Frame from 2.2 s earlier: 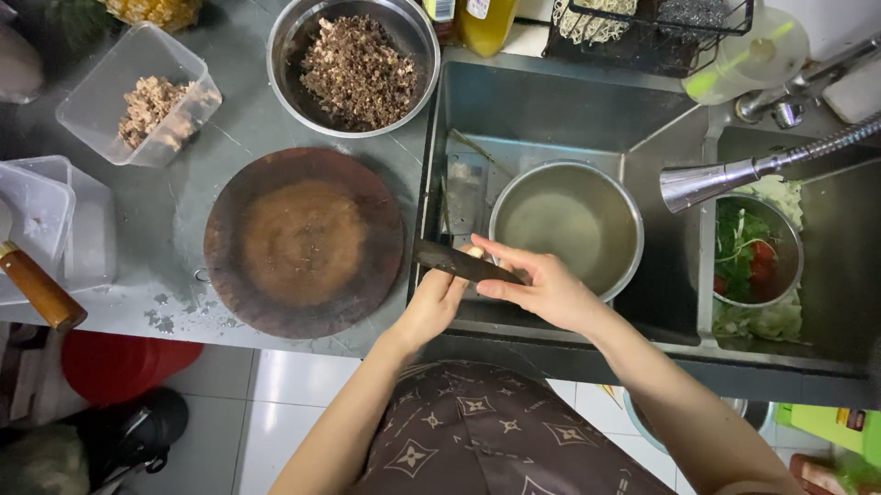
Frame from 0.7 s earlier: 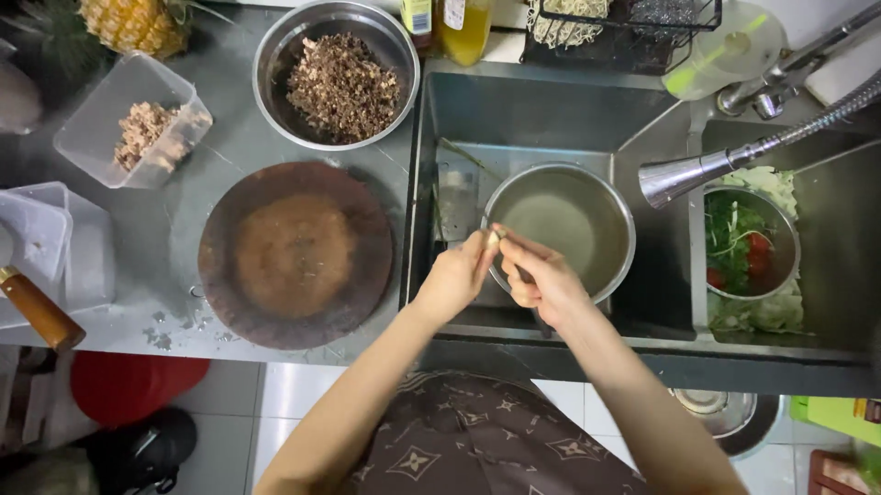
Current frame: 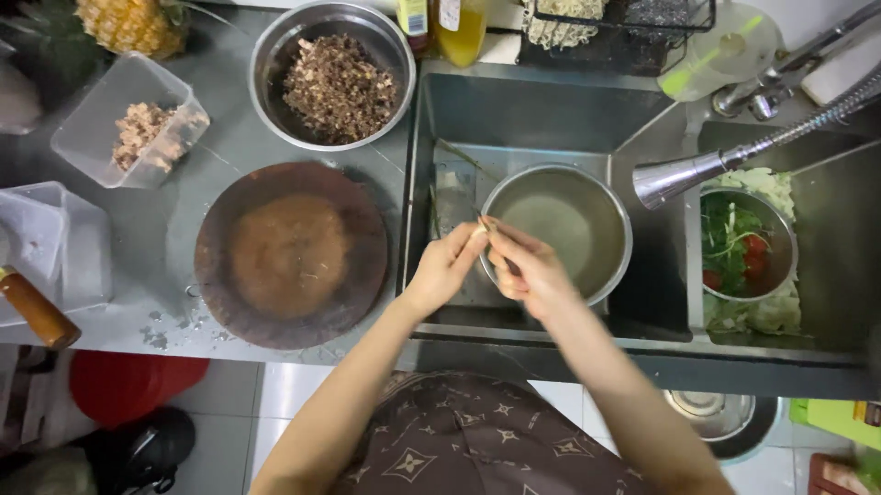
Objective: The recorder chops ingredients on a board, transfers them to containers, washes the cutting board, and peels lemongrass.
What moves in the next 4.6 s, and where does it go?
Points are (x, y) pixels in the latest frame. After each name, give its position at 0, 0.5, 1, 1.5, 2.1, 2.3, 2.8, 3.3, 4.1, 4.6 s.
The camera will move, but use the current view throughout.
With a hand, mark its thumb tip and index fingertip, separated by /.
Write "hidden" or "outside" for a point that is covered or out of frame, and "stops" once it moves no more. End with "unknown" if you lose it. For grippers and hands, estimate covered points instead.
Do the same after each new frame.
small dark-bladed knife: (498, 247) (490, 232) (495, 232) (484, 223) (465, 248) (467, 205) (458, 224) (482, 233) (473, 230) (523, 251)
lemongrass stalk: (482, 228) (484, 243) (479, 249) (462, 228) (423, 258) (436, 263) (454, 270) (463, 269) (463, 270) (511, 277)
left hand: (481, 239)/(486, 230) (485, 253)/(482, 234) (494, 253)/(494, 253) (448, 227)/(460, 220) (407, 225)/(408, 214) (420, 235)/(419, 222) (435, 247)/(427, 236) (439, 246)/(434, 236) (445, 247)/(448, 245) (455, 243)/(456, 239)
right hand: (502, 241)/(487, 224) (500, 234)/(482, 231) (513, 228)/(489, 234) (499, 215)/(484, 230) (469, 234)/(454, 248) (441, 232)/(442, 209) (441, 260)/(448, 234) (464, 258)/(468, 240) (461, 263)/(468, 241) (497, 265)/(503, 259)

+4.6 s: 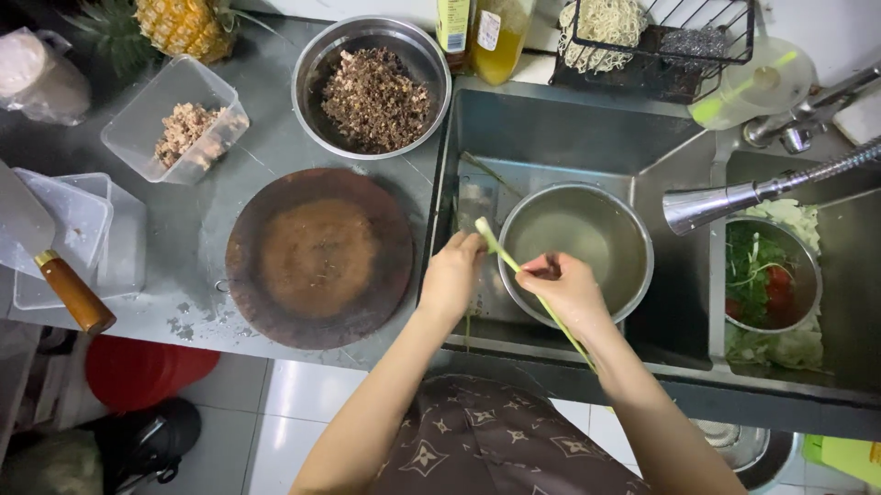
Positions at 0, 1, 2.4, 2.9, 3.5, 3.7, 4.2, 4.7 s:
small dark-bladed knife: (548, 264) (571, 233) (540, 278) (534, 253) (497, 225) (527, 178) (485, 224) (515, 202)
lemongrass stalk: (534, 289) (579, 292) (539, 307) (515, 298) (476, 288) (460, 287) stops
left hand: (480, 253)/(481, 248) (489, 252)/(490, 258) (445, 221)/(446, 221) (471, 238)/(486, 237) (489, 241)/(499, 244) (486, 240)/(495, 228) (471, 232)/(468, 232) (463, 225)/(475, 220)
right hand: (521, 277)/(526, 271) (560, 266)/(555, 263) (522, 297)/(521, 288) (522, 270)/(514, 260) (494, 246)/(503, 199) (529, 204)/(524, 182) (483, 246)/(496, 189) (511, 218)/(512, 190)

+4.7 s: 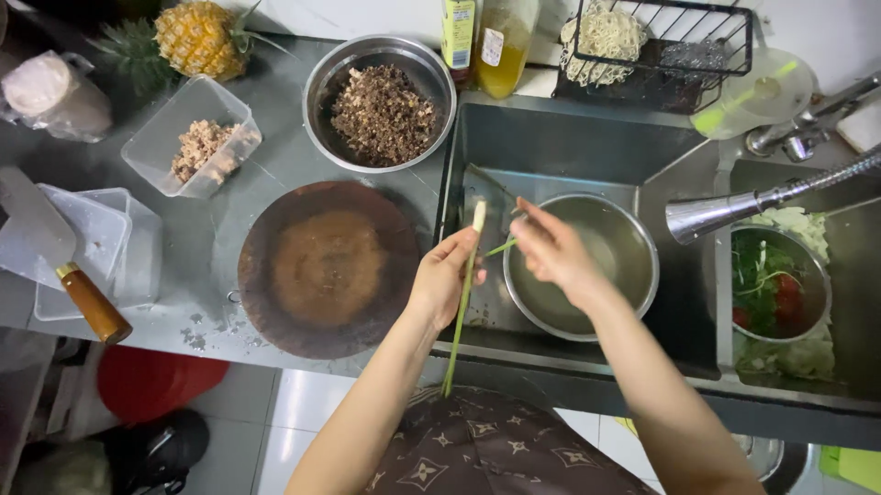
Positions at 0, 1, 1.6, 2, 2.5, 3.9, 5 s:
small dark-bladed knife: (520, 213) (531, 219) (512, 209) (495, 225) (527, 230) (529, 248) (461, 257)
lemongrass stalk: (464, 296) (454, 290) (451, 291) (451, 288) (460, 276) (470, 265) (465, 278)
left hand: (469, 236)/(481, 231) (476, 255)/(480, 238) (472, 259)/(488, 252) (471, 260)/(482, 250) (456, 250)/(466, 237) (460, 272)/(470, 260) (462, 290)/(461, 292)
right hand: (517, 229)/(518, 202) (527, 223)/(527, 194) (515, 230)/(507, 205) (508, 247)/(503, 211) (531, 216)/(509, 230) (518, 265)/(516, 250) (473, 271)/(469, 271)

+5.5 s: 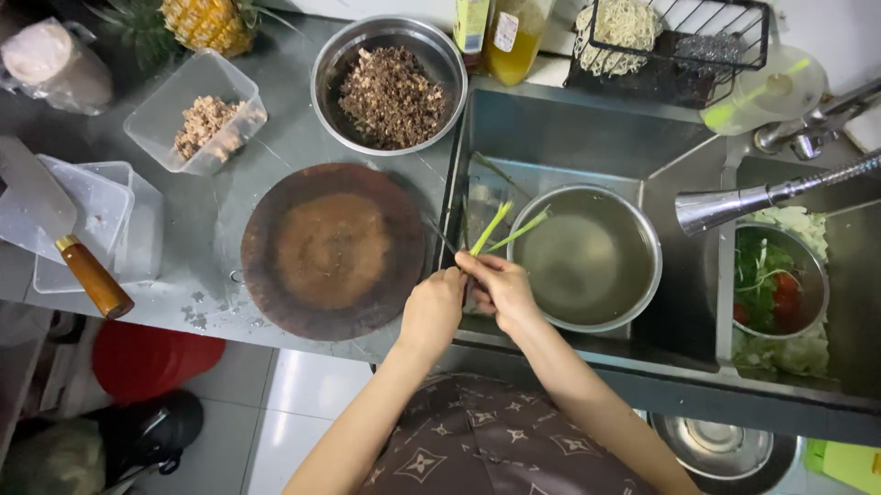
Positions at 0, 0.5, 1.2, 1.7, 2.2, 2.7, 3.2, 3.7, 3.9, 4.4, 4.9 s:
small dark-bladed knife: (453, 249) (521, 279) (500, 241) (480, 257) (497, 265) (485, 288) (502, 275) (503, 268) (489, 292) (500, 281) (500, 275)
lemongrass stalk: (461, 268) (477, 269) (446, 277) (438, 267) (464, 273) (464, 276) (471, 278) (472, 266) (464, 285) (470, 279) (475, 273)
left hand: (460, 282)/(456, 286) (473, 281)/(490, 272) (441, 281)/(449, 264) (436, 267)/(432, 264) (468, 280)/(471, 260) (471, 292)/(478, 269) (491, 285)/(490, 263) (484, 281)/(488, 255) (472, 304)/(487, 302) (492, 304)/(487, 292) (482, 282)/(483, 284)
right hand: (464, 260)/(464, 265) (496, 257)/(496, 275) (493, 230)/(488, 244) (490, 256)/(486, 279) (515, 291)/(499, 250) (501, 316)/(491, 263) (519, 291)/(494, 266) (523, 280)/(499, 261) (519, 309)/(505, 270) (522, 314)/(507, 272) (531, 298)/(498, 254)

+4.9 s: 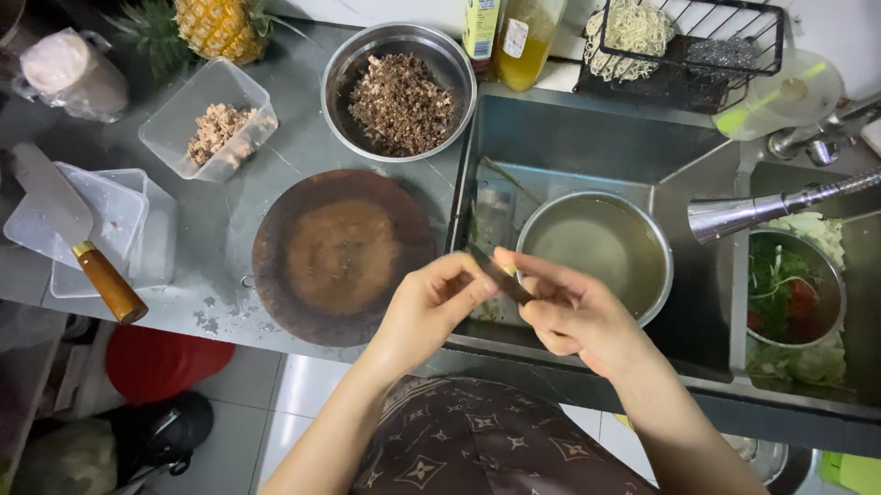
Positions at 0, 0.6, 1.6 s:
small dark-bladed knife: (507, 282) (482, 257) (477, 280)
lemongrass stalk: (482, 279) (485, 265) (463, 287)
left hand: (489, 289)/(490, 290) (476, 277)/(473, 270) (459, 269)/(469, 257)
right hand: (538, 306)/(505, 260) (495, 291)/(495, 248) (482, 296)/(482, 277)

